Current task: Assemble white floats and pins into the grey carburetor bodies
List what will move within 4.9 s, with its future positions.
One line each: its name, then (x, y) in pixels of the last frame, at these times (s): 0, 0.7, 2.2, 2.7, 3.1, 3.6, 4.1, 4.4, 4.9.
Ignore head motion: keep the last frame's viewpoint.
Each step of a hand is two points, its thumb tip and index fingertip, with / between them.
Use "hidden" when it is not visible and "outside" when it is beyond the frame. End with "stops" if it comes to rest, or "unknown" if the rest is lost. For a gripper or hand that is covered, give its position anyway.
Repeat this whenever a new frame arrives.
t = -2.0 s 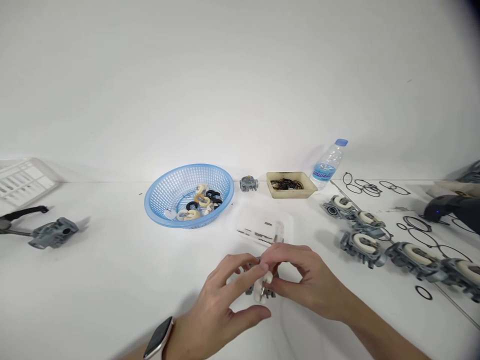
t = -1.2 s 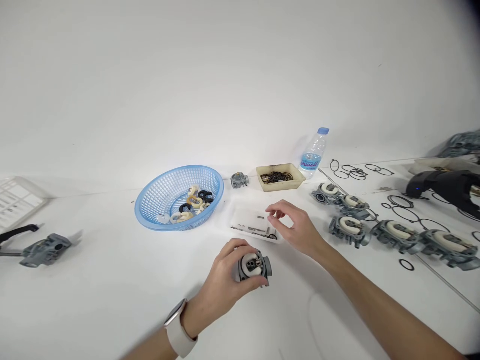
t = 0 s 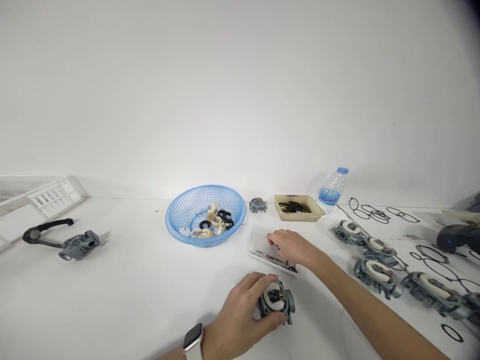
left hand: (281, 320)/(282, 278) (276, 308)/(277, 281) (276, 306)/(276, 286) (275, 308)/(276, 287) (275, 308)/(277, 284) stops
right hand: (272, 249)/(275, 246) (284, 252)/(276, 252) (283, 282)/(277, 287) (296, 313)/(274, 281) (292, 309)/(272, 282) (295, 313)/(272, 286) (295, 312)/(272, 287) (295, 313)/(272, 287) (294, 308)/(273, 288)

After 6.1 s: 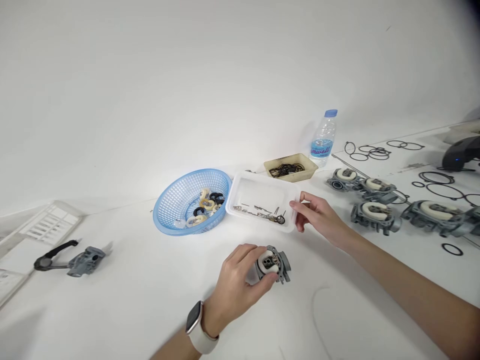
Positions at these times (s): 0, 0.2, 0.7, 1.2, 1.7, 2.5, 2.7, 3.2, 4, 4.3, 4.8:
white plastic pin tray: (263, 200) (261, 201) (263, 203) (258, 204) (262, 200) (261, 200) (260, 205) (261, 202) (265, 202) (263, 205) (254, 213)
right hand: (288, 202)/(297, 211) (288, 203)/(297, 212) (287, 203)/(298, 212) (289, 205)/(298, 215) (287, 204)/(299, 213) (286, 205)/(298, 214) (285, 206)/(296, 216) (286, 204)/(297, 215) (289, 202)/(302, 212) (289, 202)/(301, 213) (294, 216)/(306, 228)

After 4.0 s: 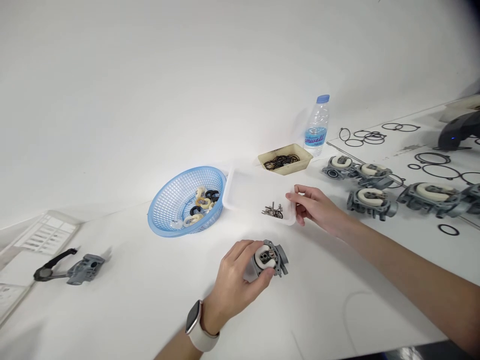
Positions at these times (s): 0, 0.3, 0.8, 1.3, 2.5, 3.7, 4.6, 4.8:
white plastic pin tray: (259, 196) (258, 199) (248, 209) (247, 206) (257, 208) stops
left hand: (268, 267)/(266, 245) (268, 267)/(266, 244) (269, 267)/(268, 248) (269, 267)/(269, 244) (268, 267)/(267, 245) (274, 268)/(266, 246) (278, 280)/(262, 242) (278, 279)/(263, 244)
right hand: (284, 195)/(297, 204) (283, 194)/(296, 204) (287, 209)/(300, 220) (287, 205)/(298, 217) (282, 258)/(266, 255) (283, 257)/(265, 252) stops

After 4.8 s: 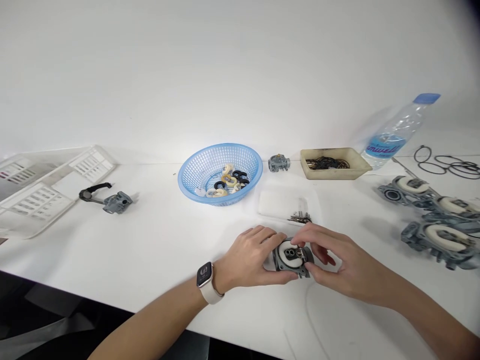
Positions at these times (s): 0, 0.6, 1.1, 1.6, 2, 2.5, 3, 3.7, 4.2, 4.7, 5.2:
right hand: (308, 261)/(293, 250) (311, 261)/(291, 243) (313, 264)/(290, 244) (313, 264)/(290, 240) (314, 264)/(292, 241) (313, 270)/(290, 241) (316, 267)/(296, 233) (314, 265)/(294, 242) (315, 267)/(293, 246) stops

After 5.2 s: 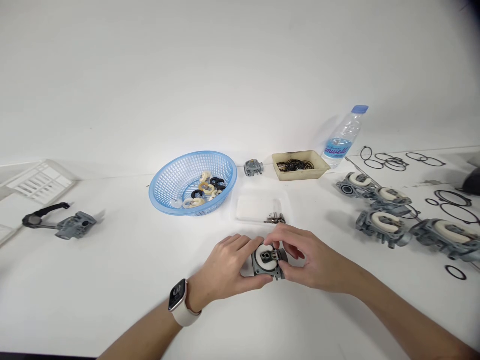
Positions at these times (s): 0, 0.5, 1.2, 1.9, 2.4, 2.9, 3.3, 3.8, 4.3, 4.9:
right hand: (285, 263)/(265, 248) (284, 263)/(266, 250) (286, 265)/(267, 258) stops

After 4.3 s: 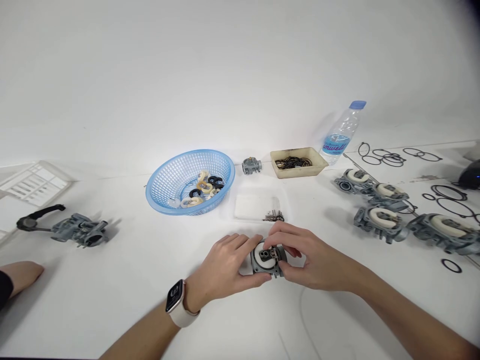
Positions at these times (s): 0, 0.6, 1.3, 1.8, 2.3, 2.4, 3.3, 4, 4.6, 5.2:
grey carburetor body: (268, 258) (268, 259) (265, 259) (314, 275) outside outside (458, 273) (447, 261) (438, 263) (438, 263)
white horseshoe float: (265, 256) (265, 256) (262, 256) (314, 275) outside outside (463, 268) (448, 257) stops
left hand: (270, 276)/(265, 241) (270, 276)/(265, 242) (270, 288)/(264, 243) (263, 269)/(264, 242) (265, 271)/(267, 247) (264, 271)/(267, 246) (278, 296)/(277, 267) (280, 300)/(279, 272) (275, 291)/(276, 267) (274, 295)/(278, 271)
right hand: (285, 262)/(266, 255) (285, 261)/(266, 254) (272, 284)/(256, 241) (332, 307)/(307, 271) outside outside (464, 282)/(461, 267) (463, 281)/(450, 243) (380, 197)/(389, 192) outside

